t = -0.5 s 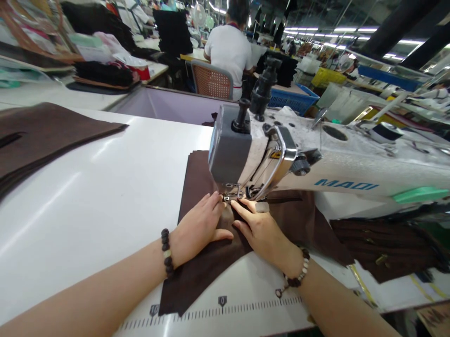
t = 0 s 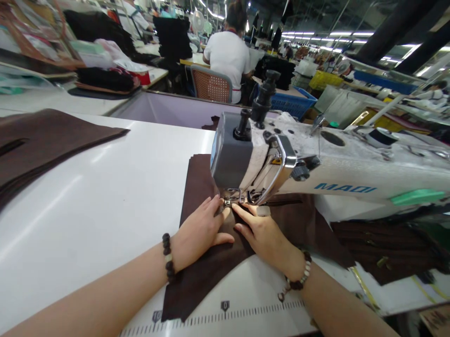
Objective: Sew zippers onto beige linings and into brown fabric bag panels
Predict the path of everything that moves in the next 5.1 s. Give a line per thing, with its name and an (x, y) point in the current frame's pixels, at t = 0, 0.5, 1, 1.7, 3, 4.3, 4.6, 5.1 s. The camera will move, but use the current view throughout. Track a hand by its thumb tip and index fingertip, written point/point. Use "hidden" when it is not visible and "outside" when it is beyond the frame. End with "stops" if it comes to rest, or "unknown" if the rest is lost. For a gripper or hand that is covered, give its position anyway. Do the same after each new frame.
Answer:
brown fabric bag panel with zipper: (246, 221) (246, 220) (246, 217) (246, 215) (258, 276) (239, 268) (239, 267) (243, 279)
left hand: (232, 241)/(226, 214) (232, 240)/(229, 212) (233, 236)/(230, 209) (233, 235)/(228, 209) (222, 221)/(222, 215) (224, 256)/(230, 222) (225, 252)/(230, 220) outside/(229, 333)
right hand: (238, 222)/(230, 205) (238, 222)/(231, 203) (238, 219)/(231, 202) (238, 217)/(231, 204) (253, 236)/(240, 225) (240, 233)/(230, 216) (241, 230)/(231, 214) (244, 233)/(232, 245)

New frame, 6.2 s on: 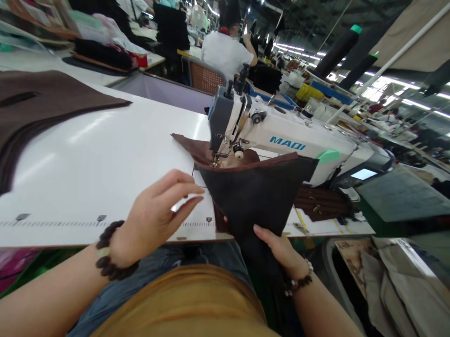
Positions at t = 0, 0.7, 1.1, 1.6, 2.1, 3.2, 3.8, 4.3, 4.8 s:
brown fabric bag panel with zipper: (243, 192) (232, 197) (230, 199) (220, 215) (219, 213) (218, 203) (216, 196) (218, 195) (218, 192)
left hand: (205, 201)/(209, 199) (218, 231)/(216, 236) (180, 180)/(182, 189) (204, 235)/(214, 204) (210, 243)/(218, 205) (207, 219)/(215, 190) (209, 201)/(215, 178) (210, 216)/(215, 199) (210, 218)/(216, 199)
right hand: (251, 225)/(241, 214) (251, 224)/(243, 218) (238, 276)/(224, 223) (225, 205)/(218, 196) (221, 200)/(215, 189) (220, 186)/(216, 173) (218, 173)/(217, 164) (222, 195)/(217, 181) (223, 192)/(218, 179)

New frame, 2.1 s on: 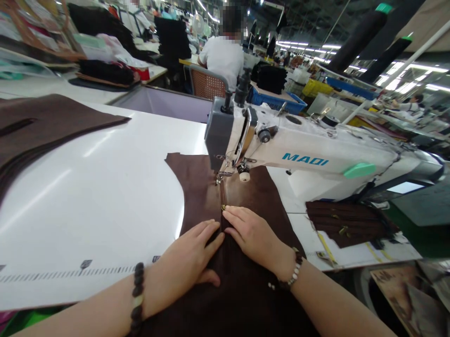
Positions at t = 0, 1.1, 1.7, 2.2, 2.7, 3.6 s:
brown fabric bag panel with zipper: (225, 245) (224, 231) (221, 221) (223, 221) (223, 216) (222, 193)
left hand: (216, 285)/(223, 234) (211, 252)/(220, 214) (213, 229)/(220, 199) (215, 250)/(220, 226) (215, 250)/(221, 226) (218, 210)/(222, 196)
right hand: (227, 229)/(220, 214) (225, 209)/(221, 193) (223, 193)/(221, 181) (228, 220)/(222, 202) (230, 216)/(222, 200) (230, 190)/(226, 189)

